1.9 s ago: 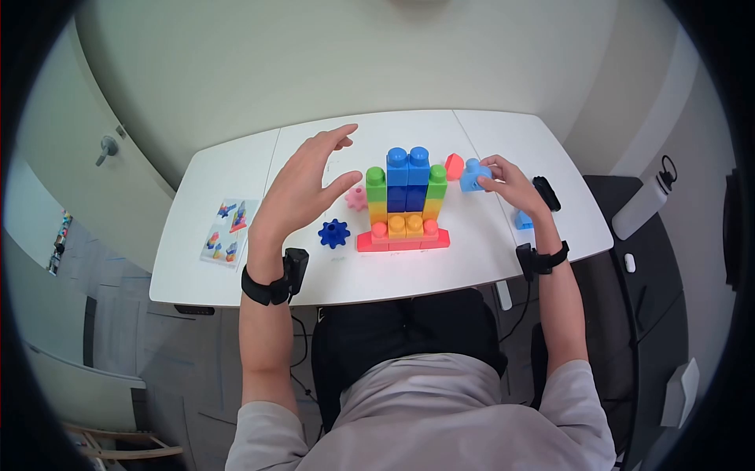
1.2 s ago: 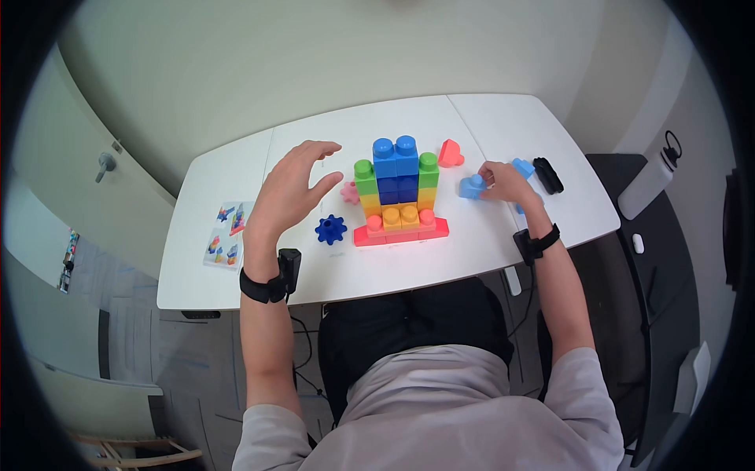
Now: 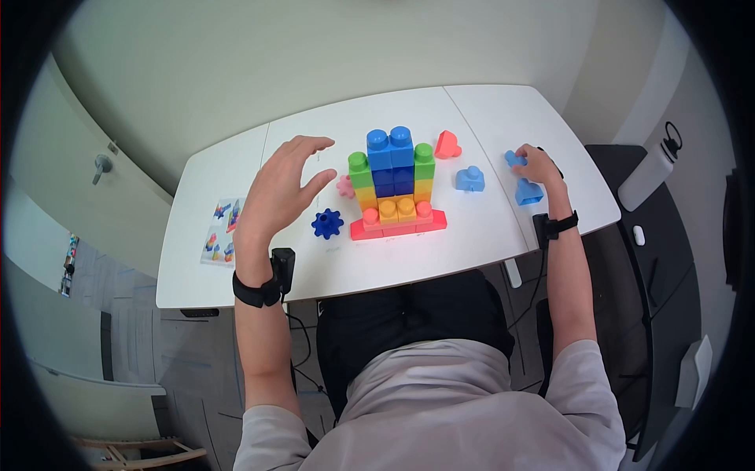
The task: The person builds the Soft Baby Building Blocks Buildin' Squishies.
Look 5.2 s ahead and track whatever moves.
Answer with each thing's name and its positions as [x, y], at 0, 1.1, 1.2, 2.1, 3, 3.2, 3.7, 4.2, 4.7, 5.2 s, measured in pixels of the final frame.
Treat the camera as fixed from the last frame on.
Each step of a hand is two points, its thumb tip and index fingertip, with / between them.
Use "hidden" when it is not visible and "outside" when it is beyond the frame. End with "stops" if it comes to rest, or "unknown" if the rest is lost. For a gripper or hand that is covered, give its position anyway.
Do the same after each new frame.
wide rounded light blue block: [528, 192] [521, 190] [511, 164] [369, 132] [383, 131] stops
small light blue single-stud block: [514, 159] [514, 159] hidden hidden [508, 162] [481, 119] [382, 99] stops
coral red block with side peg: [447, 145] [447, 145] [447, 145] [447, 145] [447, 145] [447, 145] [447, 145] [447, 145] [444, 140] [437, 180]
right hand: [514, 167]/[518, 153] [523, 200]/[518, 176] [513, 180]/[509, 155] [389, 136]/[378, 103] [503, 165]/[505, 149] [477, 117]/[486, 101] [385, 106]/[379, 77] [447, 120]/[449, 101] [446, 155]/[437, 121] [434, 196]/[475, 142]

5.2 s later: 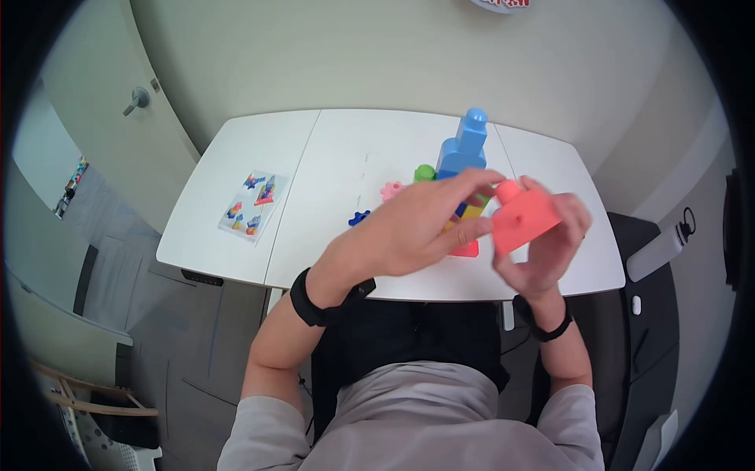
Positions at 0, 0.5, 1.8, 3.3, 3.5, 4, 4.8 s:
light blue block with side peg: [504, 220] [504, 220] [504, 220] [431, 226] [414, 219] [423, 217] [445, 208]
wide rounded light blue block: [462, 155] [462, 155] [462, 155] [462, 155] [462, 155] [462, 155] [480, 148]
small light blue single-stud block: [473, 125] [473, 125] [473, 125] [473, 125] [473, 125] [473, 125] [489, 119]
coral red block with side peg: [523, 217] [475, 212] [469, 227] [469, 227] [469, 227] [469, 227] [474, 214]
left hand: [488, 224]/[496, 176] [464, 222]/[465, 183] [432, 214]/[434, 190] [429, 234]/[441, 206] [408, 222]/[416, 199] [416, 220]/[422, 199] [432, 207]/[444, 192]
right hand: [498, 228]/[559, 194] [478, 234]/[490, 186] [513, 204]/[513, 193] [466, 238]/[479, 216] [469, 238]/[471, 219] [472, 223]/[466, 210] [484, 217]/[481, 202]

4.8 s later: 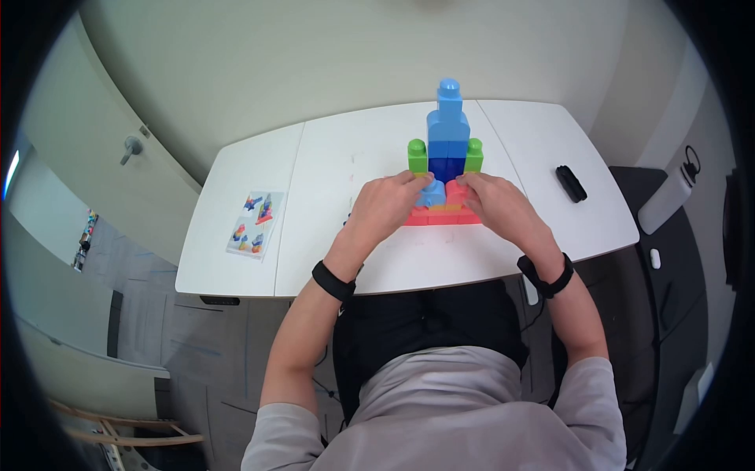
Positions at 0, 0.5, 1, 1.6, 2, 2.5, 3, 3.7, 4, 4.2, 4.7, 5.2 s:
dark blue gear: hidden [362, 224] [394, 223] [431, 218] [428, 214] [431, 205] stops
pink gear: hidden [386, 187] [386, 187] [386, 187] [386, 187] [386, 187] [386, 187] [386, 187] [387, 190] [380, 179] [471, 197] [470, 207]
left hand: [416, 194]/[426, 178] [353, 224]/[348, 212] [382, 233]/[373, 213] [431, 234]/[426, 196] [422, 231]/[424, 203] [423, 221]/[422, 192] [429, 215]/[417, 185] [379, 198]/[373, 173] [381, 190]/[376, 182] [368, 186]/[365, 172] [453, 209]/[459, 183] [432, 195]/[410, 152]
right hand: [470, 194]/[464, 180] [471, 205]/[466, 181] [471, 207]/[464, 183] [442, 223]/[442, 195] [480, 160]/[499, 134] [461, 178]/[477, 146] [467, 174]/[466, 158] [487, 151]/[487, 139] [495, 147]/[496, 138] [488, 155]/[493, 139] [463, 206]/[462, 174] [474, 217]/[474, 193]

